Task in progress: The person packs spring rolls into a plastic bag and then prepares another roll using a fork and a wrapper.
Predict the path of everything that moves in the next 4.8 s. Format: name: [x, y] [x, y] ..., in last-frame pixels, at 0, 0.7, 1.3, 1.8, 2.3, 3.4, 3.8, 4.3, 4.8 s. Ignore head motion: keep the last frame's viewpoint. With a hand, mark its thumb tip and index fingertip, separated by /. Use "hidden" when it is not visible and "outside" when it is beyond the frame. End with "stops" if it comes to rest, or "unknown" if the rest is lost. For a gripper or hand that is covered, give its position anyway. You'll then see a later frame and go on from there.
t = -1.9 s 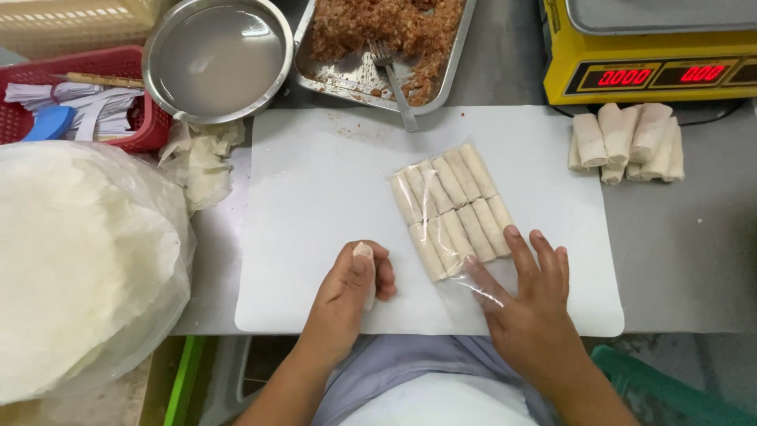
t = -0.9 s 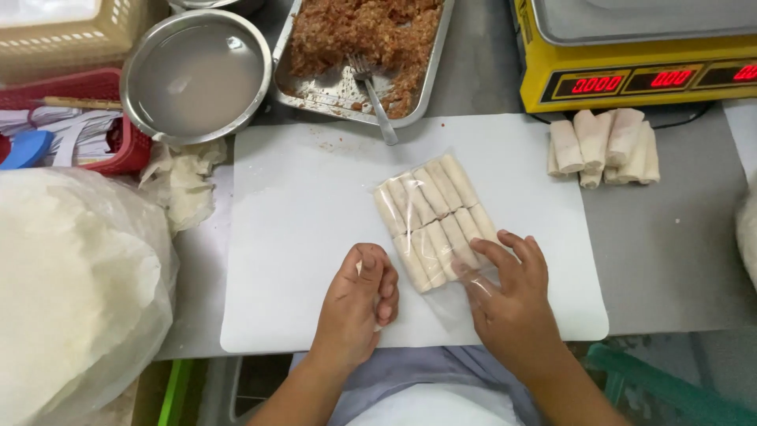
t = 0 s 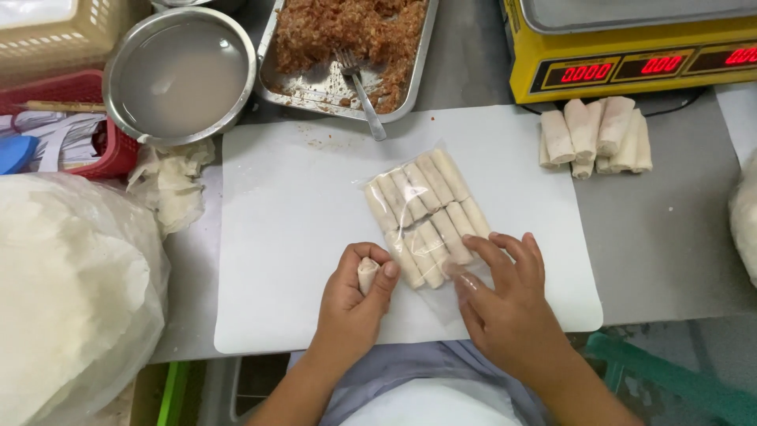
clear plastic bag of spring rolls: [432, 227] [431, 228] [427, 225] [431, 225] [434, 227] [454, 228] [469, 227] [393, 252] [393, 252]
spring roll: [368, 276] [327, 263] [373, 271] [394, 246] [381, 239] [565, 212] stops
spring roll: [405, 259] [405, 259] [405, 259] [412, 273] [542, 310] [583, 194] stops
thin wrapper made into a spring roll: hidden hidden hidden hidden hidden outside [99, 281] [324, 222] [311, 272]
left hand: [393, 263]/[387, 270] [349, 254]/[346, 254] [390, 269]/[396, 260] [398, 253]/[409, 225] [392, 227]/[406, 225] [108, 345]/[88, 297] [45, 321]/[93, 272] [270, 253]/[281, 214] [341, 267]/[332, 216]
right hand: [462, 290]/[450, 272] [469, 300]/[428, 294] [469, 288]/[429, 279] [461, 290]/[426, 288] [578, 327]/[579, 323] [503, 265]/[517, 218] [540, 248]/[548, 220] [343, 200]/[322, 177] [362, 136]/[367, 110]

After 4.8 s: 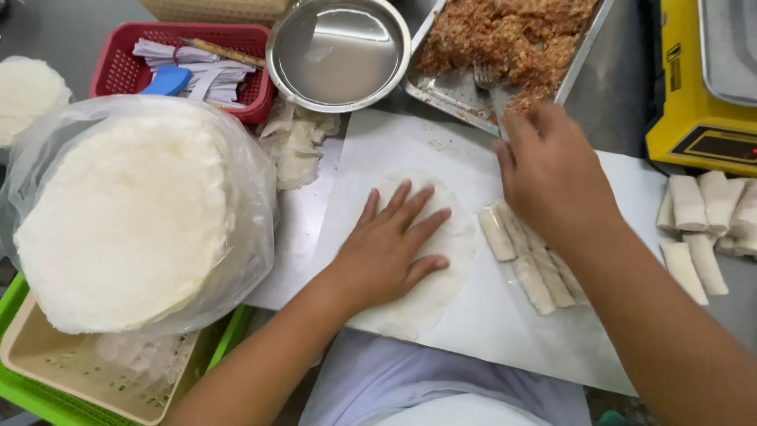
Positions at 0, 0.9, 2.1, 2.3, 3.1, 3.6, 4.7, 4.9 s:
thin wrapper made into a spring roll: [414, 258] [409, 242] [409, 242] [409, 242] [402, 226] [408, 230] [414, 216] [413, 215]
metal fork: [493, 102] [551, 69] [459, 293] [464, 290] [541, 97] stops
left hand: [445, 261]/[446, 211] [420, 343]/[427, 317] [400, 313]/[402, 326] [399, 313]/[400, 323] [389, 269]/[395, 249] [383, 275]/[387, 265] [359, 247]/[340, 242] [351, 253]/[344, 253]
right hand: [498, 144]/[508, 120] [588, 117]/[584, 104] [520, 318]/[490, 293] [525, 311]/[494, 286] [433, 239]/[424, 225] [435, 280]/[427, 264] [403, 288]/[374, 244] [398, 290]/[374, 245]

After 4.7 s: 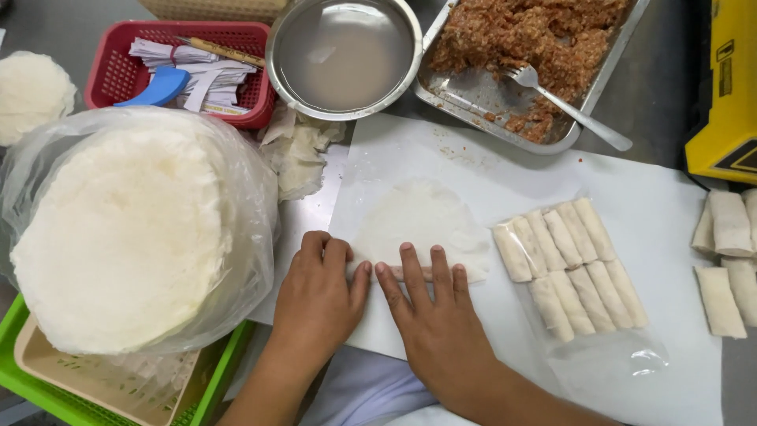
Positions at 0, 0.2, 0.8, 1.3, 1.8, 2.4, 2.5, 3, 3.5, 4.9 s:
thin wrapper made into a spring roll: [423, 234] [423, 233] [432, 236] [412, 224] [412, 212] [413, 228] [413, 249] [414, 287] [412, 284] [418, 256]
left hand: [364, 266]/[345, 261] [356, 274]/[349, 272] [396, 289]/[411, 274] [391, 283]/[413, 261] [414, 262]/[415, 247] [405, 260]/[412, 250] [408, 284]/[416, 268] [407, 318]/[415, 304] [405, 318]/[404, 309] [405, 263]/[403, 260]
right hand: [411, 309]/[381, 265] [405, 310]/[381, 263] [459, 303]/[443, 271] [432, 303]/[413, 271] [428, 246]/[411, 224] [420, 95]/[382, 74] [462, 104]/[373, 64] [460, 277]/[378, 241] [491, 289]/[460, 245] [441, 256]/[441, 257]

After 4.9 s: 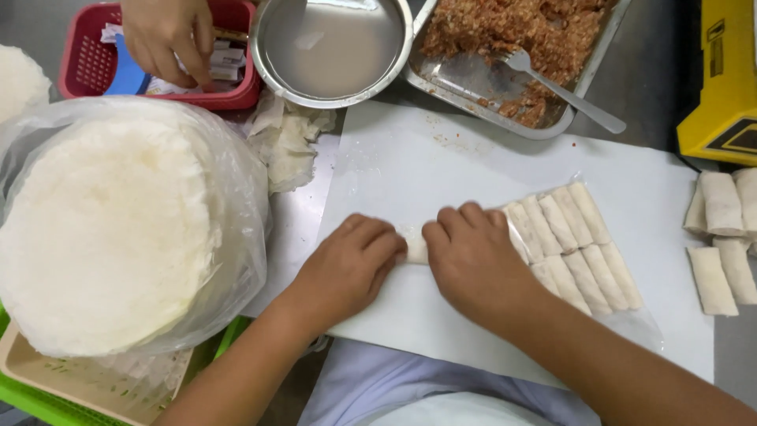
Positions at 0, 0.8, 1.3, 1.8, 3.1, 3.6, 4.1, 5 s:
clear plastic bag of spring rolls: [572, 258] [572, 258] [572, 258] [572, 258] [583, 275] [568, 267] [558, 265] [557, 264]
thin wrapper made into a spring roll: [414, 246] [424, 292] [676, 417] [610, 380] [616, 396] [547, 336] [541, 304] [535, 302]
left hand: [401, 254]/[399, 251] [413, 292]/[430, 277] outside/[579, 372] [569, 370]/[592, 369] [599, 388]/[617, 392] [584, 397]/[599, 392] [574, 392]/[587, 400] [566, 382]/[582, 391]
right hand: [437, 246]/[437, 246] [437, 316]/[433, 286] outside/[691, 422] [625, 412]/[625, 383] [627, 419]/[620, 394] [578, 386]/[587, 370] [553, 334]/[598, 293] [611, 327]/[649, 272]

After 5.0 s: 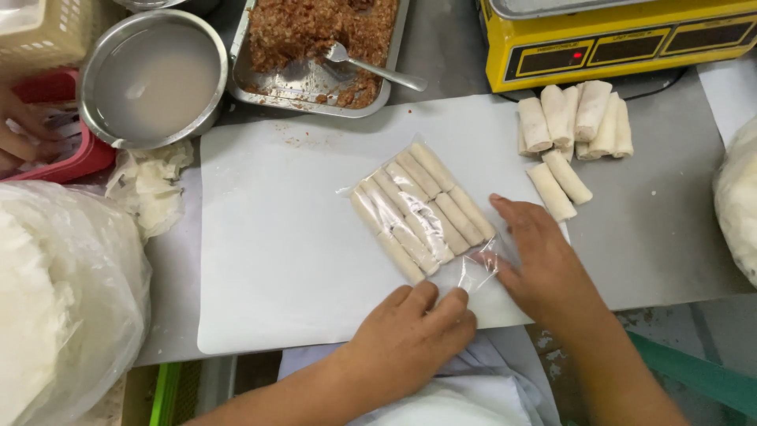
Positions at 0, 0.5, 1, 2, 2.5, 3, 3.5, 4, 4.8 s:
clear plastic bag of spring rolls: [426, 218] [477, 231] [524, 114] outside [554, 42] [530, 106] [444, 177] [446, 200] [449, 205]
left hand: [443, 318]/[457, 322] [446, 294]/[462, 294] [340, 302]/[347, 290] [339, 309]/[342, 299] [339, 310]/[342, 301] [327, 302]/[332, 290] [451, 270]/[455, 261] [462, 289]/[467, 275] [405, 210]/[402, 174]
right hand: [482, 258]/[494, 198] [543, 187]/[521, 185] unknown

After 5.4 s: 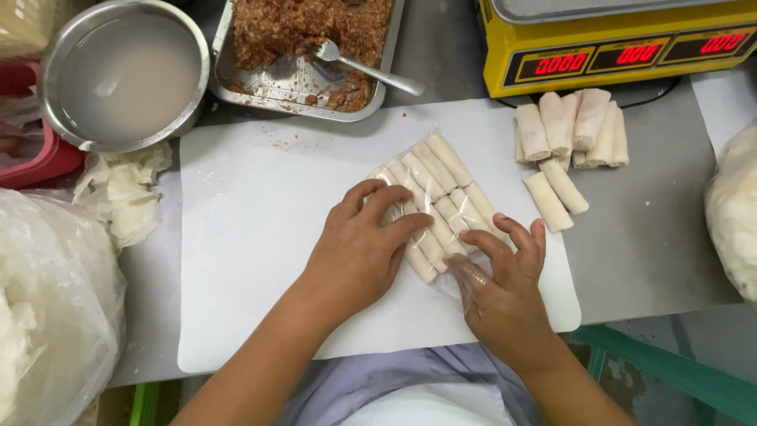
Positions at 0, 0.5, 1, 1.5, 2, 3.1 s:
spring roll: [564, 187] [564, 187] [577, 178] [498, 352] [465, 279] [433, 242]
spring roll: [433, 248] [624, 241] [620, 220] [615, 198] stops
left hand: [405, 238]/[425, 218] [399, 241]/[423, 220] [368, 292]/[389, 276] [470, 350]/[478, 333] [466, 313]/[467, 296] [455, 323]/[476, 329]
right hand: [466, 268]/[448, 266] [660, 279]/[651, 253] [590, 196]/[596, 189] [502, 366]/[495, 337] [476, 303]/[480, 280] [460, 264]/[480, 216]

